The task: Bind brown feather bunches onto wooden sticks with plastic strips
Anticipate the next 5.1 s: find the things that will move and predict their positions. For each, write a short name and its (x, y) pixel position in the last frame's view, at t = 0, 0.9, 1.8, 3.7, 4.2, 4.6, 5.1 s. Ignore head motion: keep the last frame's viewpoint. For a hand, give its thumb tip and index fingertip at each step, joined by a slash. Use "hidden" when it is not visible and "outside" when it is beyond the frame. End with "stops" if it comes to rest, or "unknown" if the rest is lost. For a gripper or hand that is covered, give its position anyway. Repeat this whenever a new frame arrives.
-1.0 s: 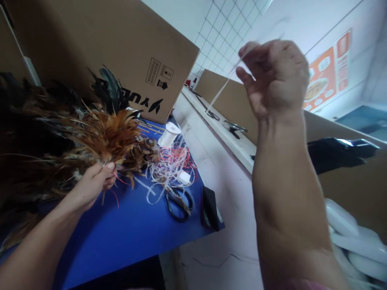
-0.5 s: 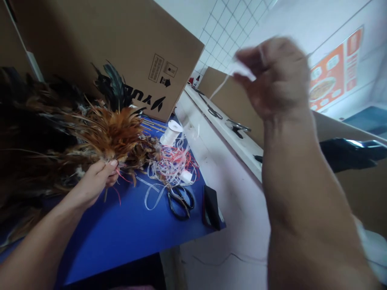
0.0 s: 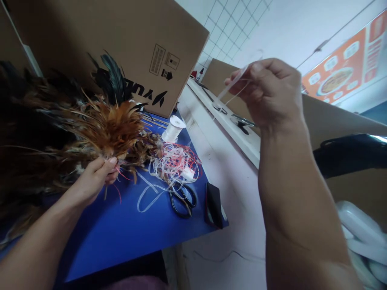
brown feather bunch on a wooden stick: (112, 131) hidden (121, 140) (148, 158) (166, 198) (176, 215) (150, 161)
translucent white plastic strip: (227, 90) (175, 156) (146, 181) (149, 177) (148, 191) (152, 189) (143, 190)
tangle of red and white plastic strips: (175, 163) (175, 163) (175, 163) (175, 163) (175, 163) (175, 163) (185, 175)
right hand: (249, 64)/(249, 73) (183, 152)/(184, 158) (146, 173)/(143, 177) (157, 164)/(163, 168) (153, 179)/(156, 183) (157, 186)/(159, 185) (153, 192)/(151, 194)

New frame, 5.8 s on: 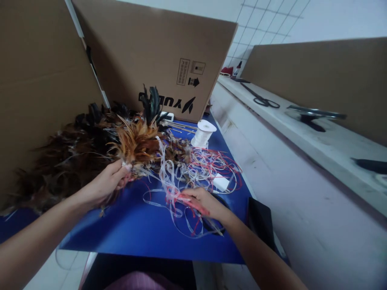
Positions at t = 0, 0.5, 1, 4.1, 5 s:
brown feather bunch on a wooden stick: (137, 143) (141, 153) (123, 145) (108, 109) (161, 175)
translucent white plastic strip: (155, 179) (153, 178) (152, 172) (155, 152) (135, 175)
tangle of red and white plastic strips: (190, 179) (191, 180) hidden (201, 175) (201, 175)
left hand: (133, 168)/(128, 175) (133, 178)/(125, 184) (113, 169)/(103, 181) (93, 150)/(78, 165) unknown
right hand: (184, 197)/(188, 207) (170, 160)/(167, 159) unknown

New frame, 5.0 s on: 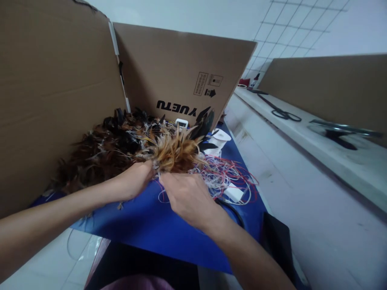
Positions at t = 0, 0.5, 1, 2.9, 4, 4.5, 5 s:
brown feather bunch on a wooden stick: (180, 174) (196, 201) (181, 168) (104, 113) (134, 163) (123, 145) (92, 100)
translucent white plastic strip: (157, 172) (169, 178) (162, 189) (114, 163) (171, 165) (154, 175) (125, 145)
right hand: (167, 182)/(166, 187) (171, 170)/(175, 175) (166, 183)/(162, 182) (220, 161)/(216, 162) (225, 132)/(219, 135) (288, 147)/(286, 152) (237, 172)/(235, 177)

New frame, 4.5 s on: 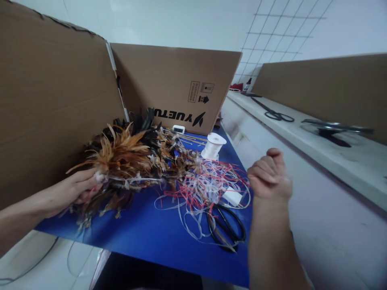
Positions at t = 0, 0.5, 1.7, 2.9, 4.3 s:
brown feather bunch on a wooden stick: (120, 155) (89, 114) (137, 130) (162, 156) (164, 172)
translucent white plastic strip: (148, 182) (121, 154) (128, 168) (144, 180) hidden
left hand: (106, 177)/(97, 188) (85, 145)/(76, 150) (125, 156)/(115, 165) (142, 179)/(146, 180) (150, 195)/(153, 190)
right hand: (276, 149)/(274, 153) (233, 175)/(232, 180) (132, 186)/(140, 162) (151, 184)/(147, 190) (156, 186)/(153, 180)

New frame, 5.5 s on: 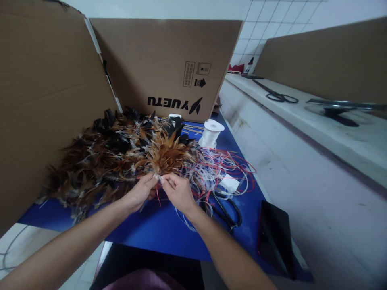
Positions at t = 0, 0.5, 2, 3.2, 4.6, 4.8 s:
brown feather bunch on a wooden stick: (166, 156) (168, 154) (165, 167) stops
translucent white plastic strip: (160, 178) (164, 176) (159, 187) (157, 186) (161, 187) (162, 187)
left hand: (163, 175)/(159, 182) (167, 172)/(164, 178) (159, 185)/(160, 186) (156, 181)/(155, 181) (161, 185)/(158, 187) (160, 186)/(160, 188)
right hand: (163, 180)/(160, 183) (165, 180)/(162, 180) (160, 189)/(162, 190) (160, 185)/(162, 189) (165, 187)/(164, 192) (165, 188)/(165, 193)

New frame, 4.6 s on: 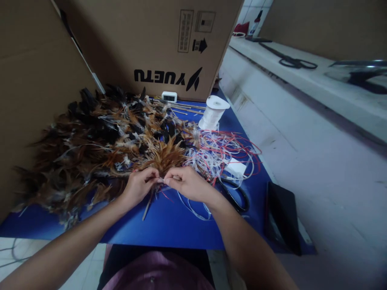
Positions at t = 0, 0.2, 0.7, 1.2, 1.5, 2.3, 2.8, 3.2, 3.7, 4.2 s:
brown feather bunch on a wooden stick: (164, 158) (163, 158) (162, 160) (161, 157) (161, 158) (159, 157) stops
translucent white plastic strip: (161, 180) (162, 181) (162, 187) (157, 179) (158, 181) (156, 181) (154, 177) stops
left hand: (160, 178)/(158, 180) (160, 178)/(160, 181) (159, 180)/(162, 182) (157, 178)/(159, 182) (157, 178)/(158, 180) (154, 180)/(153, 180) (150, 180)/(154, 181) (148, 184)/(154, 184) stops
right hand: (166, 181)/(166, 186) (166, 182)/(166, 187) (169, 189)/(165, 200) (167, 177)/(159, 171) (164, 179)/(161, 185) (162, 177)/(157, 177) (158, 177)/(154, 176) (158, 175)/(152, 173) (158, 175)/(154, 177) (162, 177)/(159, 177)

